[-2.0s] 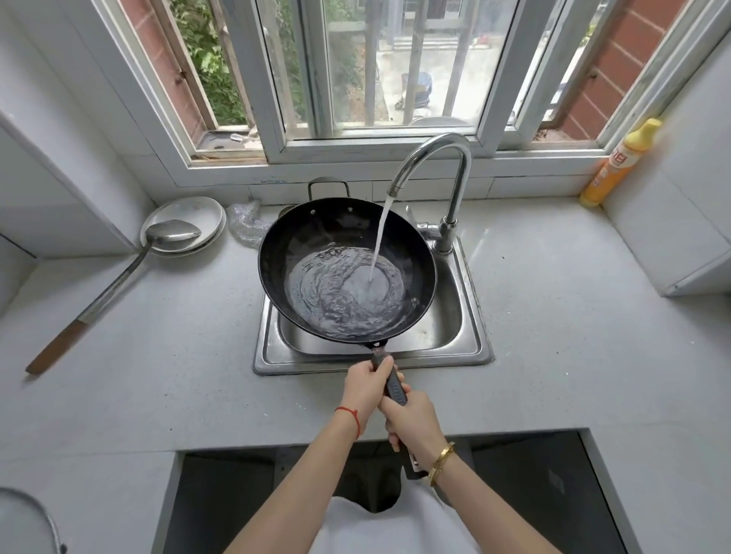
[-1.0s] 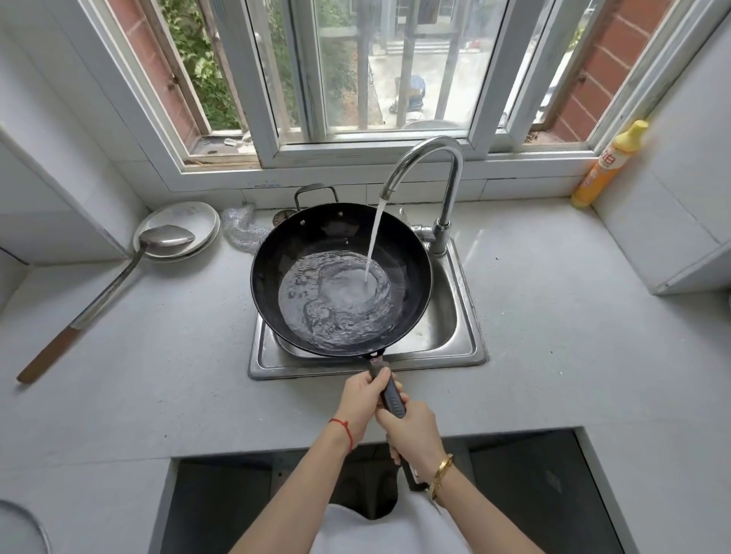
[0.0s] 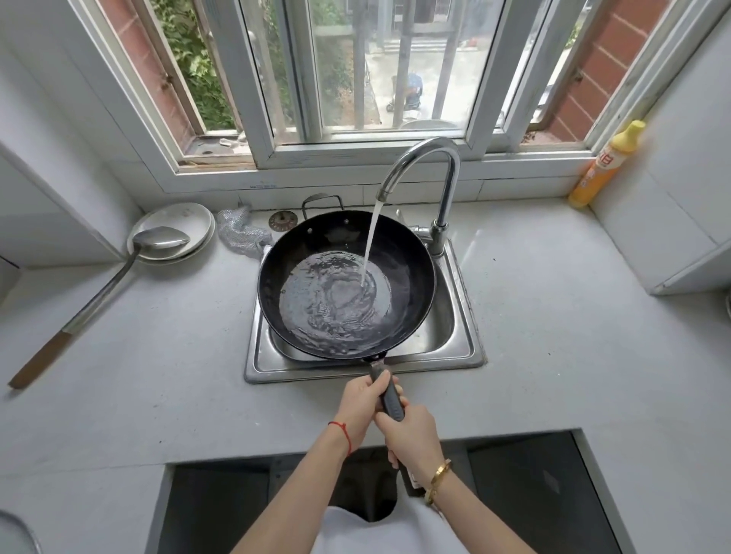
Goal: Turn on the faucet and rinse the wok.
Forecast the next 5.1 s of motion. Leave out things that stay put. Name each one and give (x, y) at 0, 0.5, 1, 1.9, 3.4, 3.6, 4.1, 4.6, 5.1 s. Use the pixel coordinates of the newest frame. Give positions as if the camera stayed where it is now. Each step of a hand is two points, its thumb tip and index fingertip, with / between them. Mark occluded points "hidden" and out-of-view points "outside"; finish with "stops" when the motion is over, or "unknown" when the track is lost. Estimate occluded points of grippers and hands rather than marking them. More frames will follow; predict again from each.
black wok: (346, 284) (318, 276) (300, 257) (305, 254) (362, 259) (366, 255) (366, 255) (369, 258) (362, 260)
left hand: (390, 375)/(397, 385) (366, 370)/(360, 392) (344, 358)/(337, 378) (346, 352)/(352, 364) (390, 346)/(381, 361) (394, 341)/(384, 358) (390, 338)/(377, 356) (392, 343)/(377, 360) (389, 349)/(378, 364)
right hand: (377, 415)/(382, 425) (346, 417)/(358, 426) (324, 395)/(351, 410) (329, 398)/(340, 414) (367, 389)/(380, 399) (371, 383)/(386, 393) (366, 377)/(379, 388) (370, 382)/(381, 397) (365, 388)/(378, 401)

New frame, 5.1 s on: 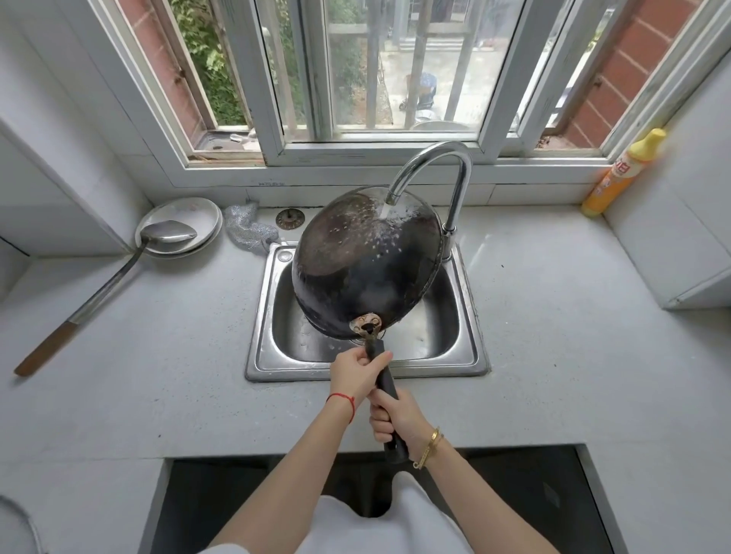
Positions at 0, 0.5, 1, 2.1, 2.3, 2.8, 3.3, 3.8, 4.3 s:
black wok: (368, 263) (386, 267) (370, 278) (370, 258) (364, 254) (364, 270) (377, 279) (376, 263) (351, 257)
left hand: (391, 354)/(379, 369) (404, 357)/(386, 374) (397, 369)/(387, 384) (393, 346)/(375, 364) (388, 340)/(369, 358) (392, 357)/(379, 376) (405, 369)/(393, 385) (402, 349)/(388, 368) (383, 340)/(364, 361)
right hand: (365, 392)/(377, 407) (376, 395)/(387, 414) (372, 413)/(382, 426) (367, 386)/(375, 398) (362, 380)/(371, 389) (366, 401)/(376, 410) (377, 413)/(388, 425) (374, 391)/(383, 402) (357, 383)/(368, 391)

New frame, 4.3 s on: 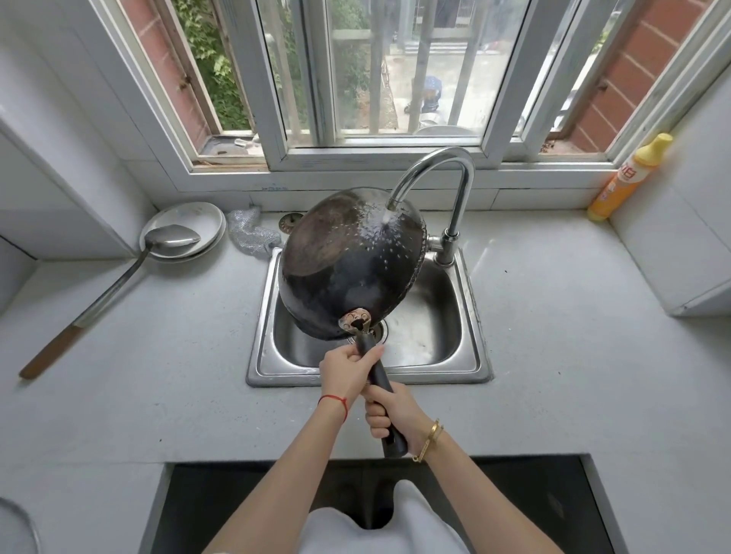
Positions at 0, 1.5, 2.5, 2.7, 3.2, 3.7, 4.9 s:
black wok: (353, 263) (368, 258) (343, 269) (340, 270) (329, 268) (330, 252) (369, 262)
left hand: (384, 346)/(365, 368) (394, 341)/(374, 361) (380, 362)/(376, 374) (377, 363)/(375, 372) (370, 361)/(368, 372) (371, 353)/(372, 363) (387, 362)/(407, 369)
right hand: (358, 390)/(369, 397) (368, 384)/(377, 392) (359, 407)/(363, 411) (357, 407)/(362, 412) (351, 407)/(355, 410) (355, 391)/(361, 402) (385, 397)/(387, 405)

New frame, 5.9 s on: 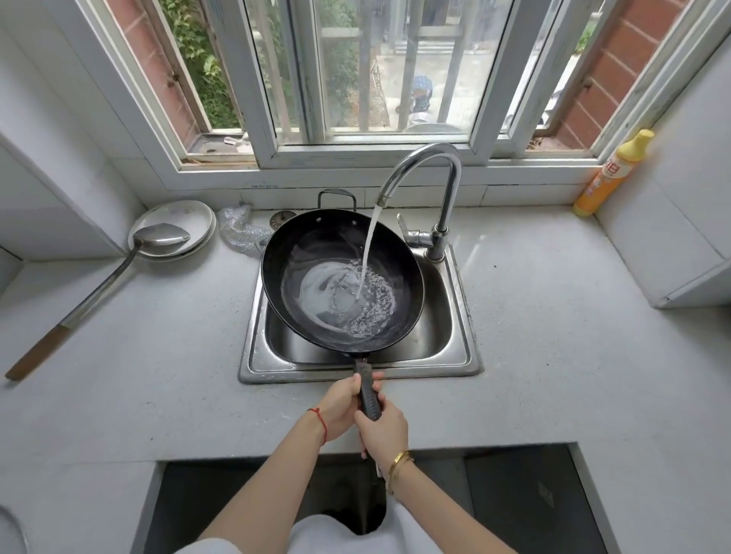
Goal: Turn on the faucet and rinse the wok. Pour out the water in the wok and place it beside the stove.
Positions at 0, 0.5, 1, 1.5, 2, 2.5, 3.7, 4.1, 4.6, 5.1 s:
black wok: (343, 281) (340, 290) (340, 292) (339, 291) (341, 290) (342, 292) (338, 295) (340, 297) (337, 282) (328, 290)
left hand: (361, 375)/(383, 380) (353, 386)/(373, 390) (354, 394)/(371, 395) (356, 396)/(372, 395) (355, 399)/(372, 396) (354, 400)/(371, 399) (360, 396)/(370, 399) (367, 396)/(376, 398) (382, 391)/(390, 388) (368, 381)/(375, 386)
right hand: (358, 413)/(361, 406) (350, 426)/(356, 413) (356, 411)/(371, 428) (406, 253)/(394, 251) (410, 236)/(393, 235) (422, 233)/(404, 229) (348, 423)/(348, 435) (354, 413)/(355, 429) (368, 410)/(371, 425) (353, 403)/(356, 417)

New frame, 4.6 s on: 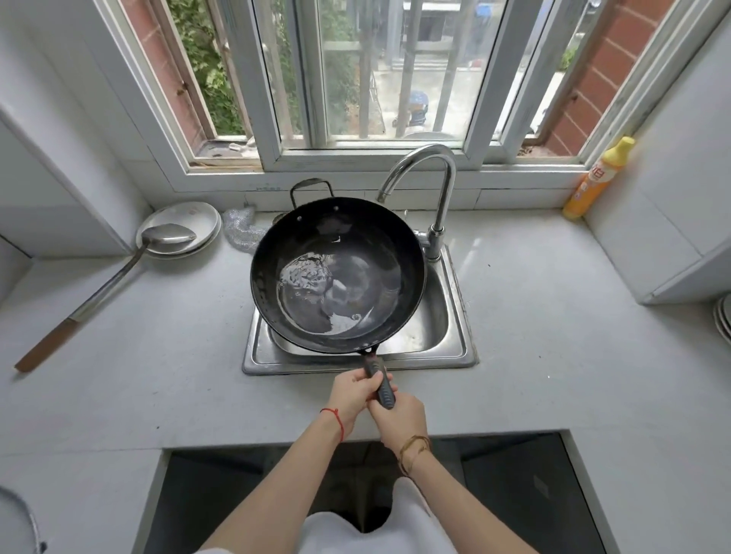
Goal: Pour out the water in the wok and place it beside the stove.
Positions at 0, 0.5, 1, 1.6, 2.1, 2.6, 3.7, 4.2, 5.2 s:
black wok: (338, 275) (330, 282) (336, 276) (329, 271) (323, 266) (316, 248) (294, 188) (306, 190) (304, 164)
left hand: (382, 379)/(389, 376) (368, 369)/(374, 373) (379, 373)/(387, 373) (369, 359)/(378, 363) (368, 359)/(374, 362) (346, 348)/(336, 360) (317, 322)/(309, 319) (318, 311)/(326, 326) (317, 298)/(326, 306)
right hand: (368, 396)/(371, 410) (354, 389)/(357, 402) (365, 391)/(365, 402) (357, 378)/(358, 390) (357, 379)/(358, 390) (329, 378)/(336, 384) (290, 352)/(316, 375) (289, 356)/(325, 377) (289, 346)/(326, 364)

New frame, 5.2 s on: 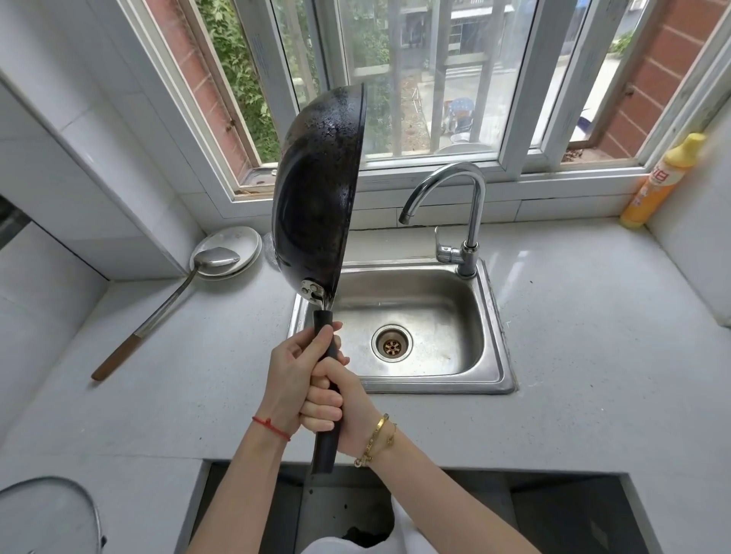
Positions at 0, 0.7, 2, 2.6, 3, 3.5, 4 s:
black wok: (319, 196) (309, 244) (343, 416) outside outside hidden hidden
left hand: (332, 325)/(343, 332) (341, 354)/(362, 361) outside outside outside unknown
right hand: (306, 371)/(338, 393) (328, 403)/(355, 415) outside outside outside outside unknown

